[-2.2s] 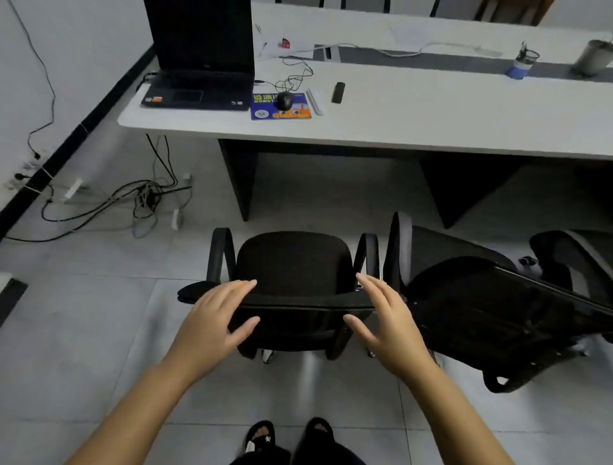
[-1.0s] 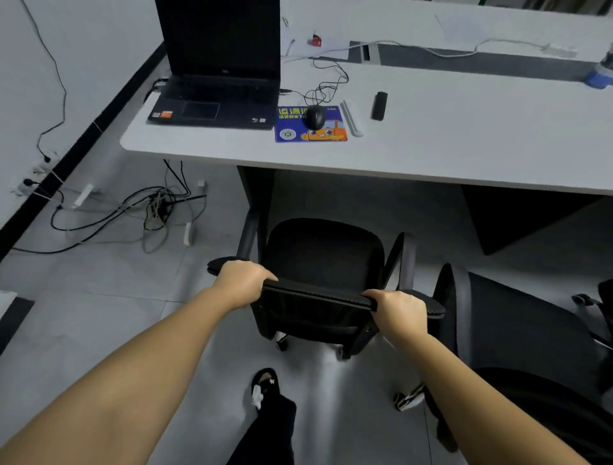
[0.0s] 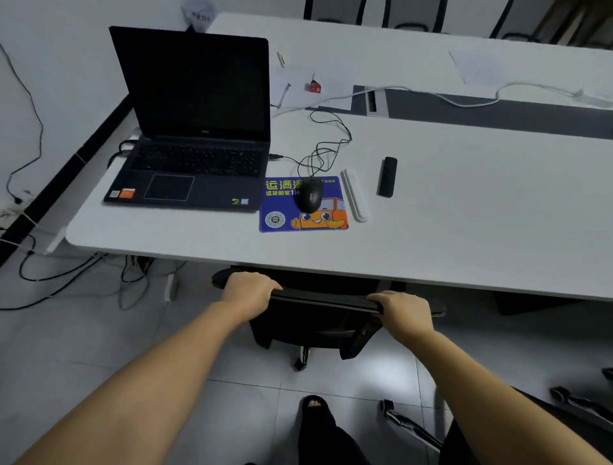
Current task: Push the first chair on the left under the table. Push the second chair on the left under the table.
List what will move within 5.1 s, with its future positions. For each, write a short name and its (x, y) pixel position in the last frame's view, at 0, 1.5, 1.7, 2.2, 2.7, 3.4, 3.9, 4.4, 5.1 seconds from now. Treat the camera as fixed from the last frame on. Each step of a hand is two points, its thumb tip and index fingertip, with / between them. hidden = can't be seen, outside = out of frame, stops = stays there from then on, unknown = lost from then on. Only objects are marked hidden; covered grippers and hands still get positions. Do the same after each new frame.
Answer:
black mesh office chair: (532, 433) (532, 433) (532, 433) (532, 433) (532, 433) outside outside (543, 416) (530, 351)
left hand: (259, 292)/(277, 296) outside outside outside unknown
right hand: (378, 305)/(363, 293) outside outside unknown

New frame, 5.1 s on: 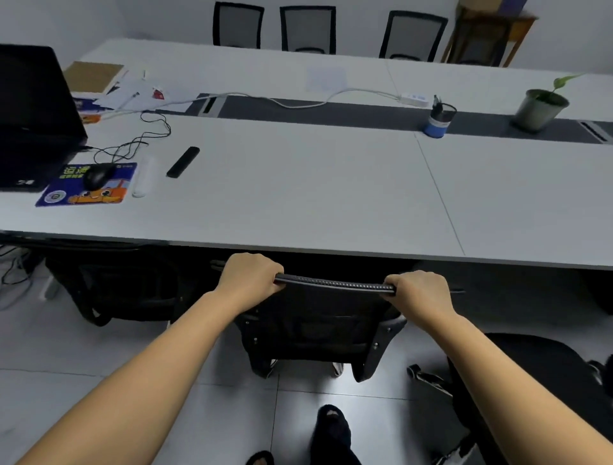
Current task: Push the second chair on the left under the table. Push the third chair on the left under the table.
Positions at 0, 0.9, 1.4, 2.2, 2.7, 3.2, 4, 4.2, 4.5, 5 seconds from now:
black mesh office chair: (321, 314) (335, 294) (336, 278) stops
black mesh office chair: (541, 383) (541, 383) (541, 383) (541, 383) (541, 383) (541, 383) (541, 383) (541, 383) (541, 429) (527, 401)
left hand: (285, 277)/(271, 281) (315, 243)/(311, 240) (314, 311)/(323, 287) (302, 456)/(325, 412) outside outside outside outside outside outside
right hand: (378, 286)/(389, 289) (393, 251)/(395, 242) (404, 320)/(409, 272) outside/(436, 458) outside unknown

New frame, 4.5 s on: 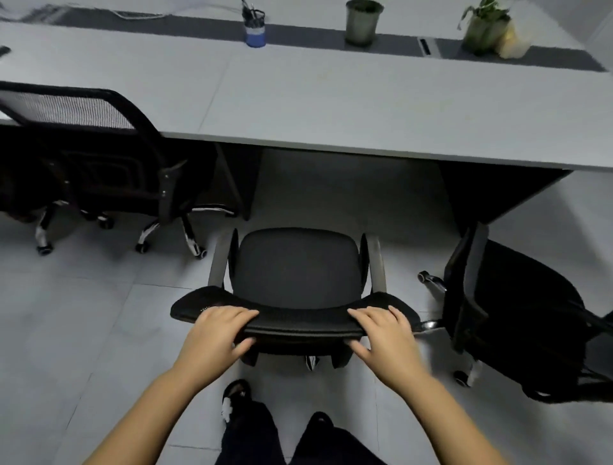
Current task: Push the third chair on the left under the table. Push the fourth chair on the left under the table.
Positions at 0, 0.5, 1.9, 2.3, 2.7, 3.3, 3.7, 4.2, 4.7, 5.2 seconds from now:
black mesh office chair: (299, 295) (302, 277) (296, 216) (293, 214) (299, 199) stops
left hand: (253, 341)/(257, 314) (259, 282)/(270, 276) (266, 143)/(273, 145) (264, 145)/(271, 142) (262, 145)/(270, 119) (299, 207)/(316, 175) (420, 270)/(454, 242) outside outside (592, 330)/(595, 328)
right hand: (346, 337)/(346, 305) (366, 299)/(355, 285) (341, 152)/(331, 148) (333, 151)/(329, 140) (348, 142)/(349, 122) (377, 216)/(390, 190) (513, 324)/(551, 295) outside outside outside

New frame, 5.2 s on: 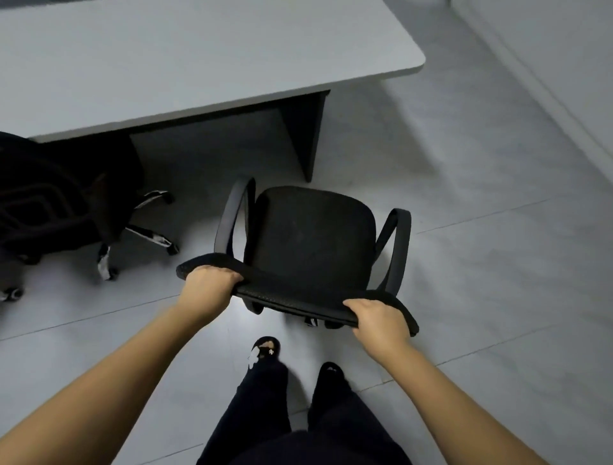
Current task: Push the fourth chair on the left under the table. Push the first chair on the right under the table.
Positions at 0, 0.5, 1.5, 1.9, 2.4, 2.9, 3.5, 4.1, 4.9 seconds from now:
black mesh office chair: (308, 259) (299, 252) (243, 191) (241, 176) (251, 165) (251, 160) (251, 155) stops
left hand: (226, 285)/(245, 278) (234, 292)/(249, 282) (176, 172)/(189, 174) (173, 141)/(182, 144) (191, 112)/(203, 113) (191, 108)/(197, 109) (182, 75)/(171, 48) (192, 167)/(196, 121) (456, 116)/(480, 85)
right hand: (351, 319)/(341, 298) (359, 281)/(346, 271) (282, 159)/(271, 158) (271, 124)/(261, 126) (282, 99)/(272, 103) (284, 97)/(278, 103) (255, 64)/(250, 31) (280, 178)/(289, 139) (530, 145)/(564, 104)

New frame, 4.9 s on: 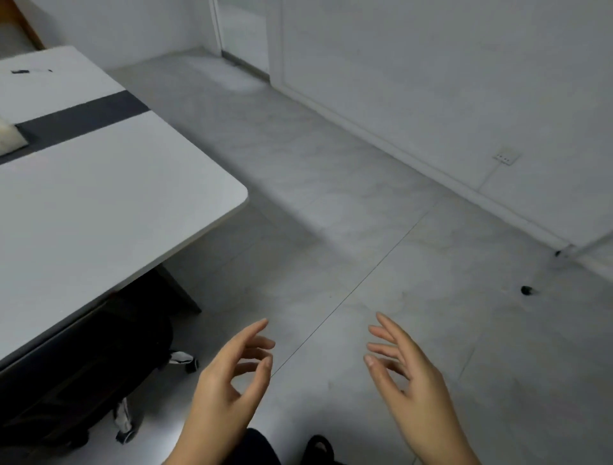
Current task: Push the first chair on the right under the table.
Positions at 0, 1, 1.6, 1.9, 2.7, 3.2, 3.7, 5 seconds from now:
left hand: (267, 366)/(274, 327) (297, 116)/(298, 94) (269, 64)/(265, 46) (243, 38)/(238, 21) (171, 6)/outside outside outside outside
right hand: (365, 363)/(373, 320) (344, 110)/(342, 90) (299, 41)/(293, 31) (268, 26)/(262, 10) outside outside outside outside

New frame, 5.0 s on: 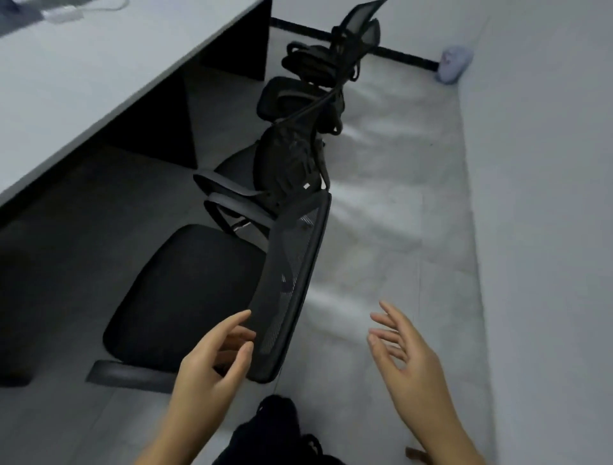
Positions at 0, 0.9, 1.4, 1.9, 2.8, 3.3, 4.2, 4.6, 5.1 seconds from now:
black mesh office chair: (216, 302) (254, 264) (251, 262) (187, 278) (35, 251) (30, 238) (14, 228) outside outside
left hand: (248, 348)/(257, 317) (312, 294)/(282, 289) (297, 332)/(284, 306) (196, 341)/(193, 320) (33, 298)/(36, 279) (78, 284)/(72, 265) outside outside outside
right hand: (367, 339)/(375, 303) (320, 245)/(297, 244) (307, 242)/(291, 249) (249, 256)/(231, 263) (108, 209)/(89, 223) (124, 193)/(100, 200) (59, 189)/(40, 198) (19, 196)/(4, 206) (29, 201)/(1, 200)

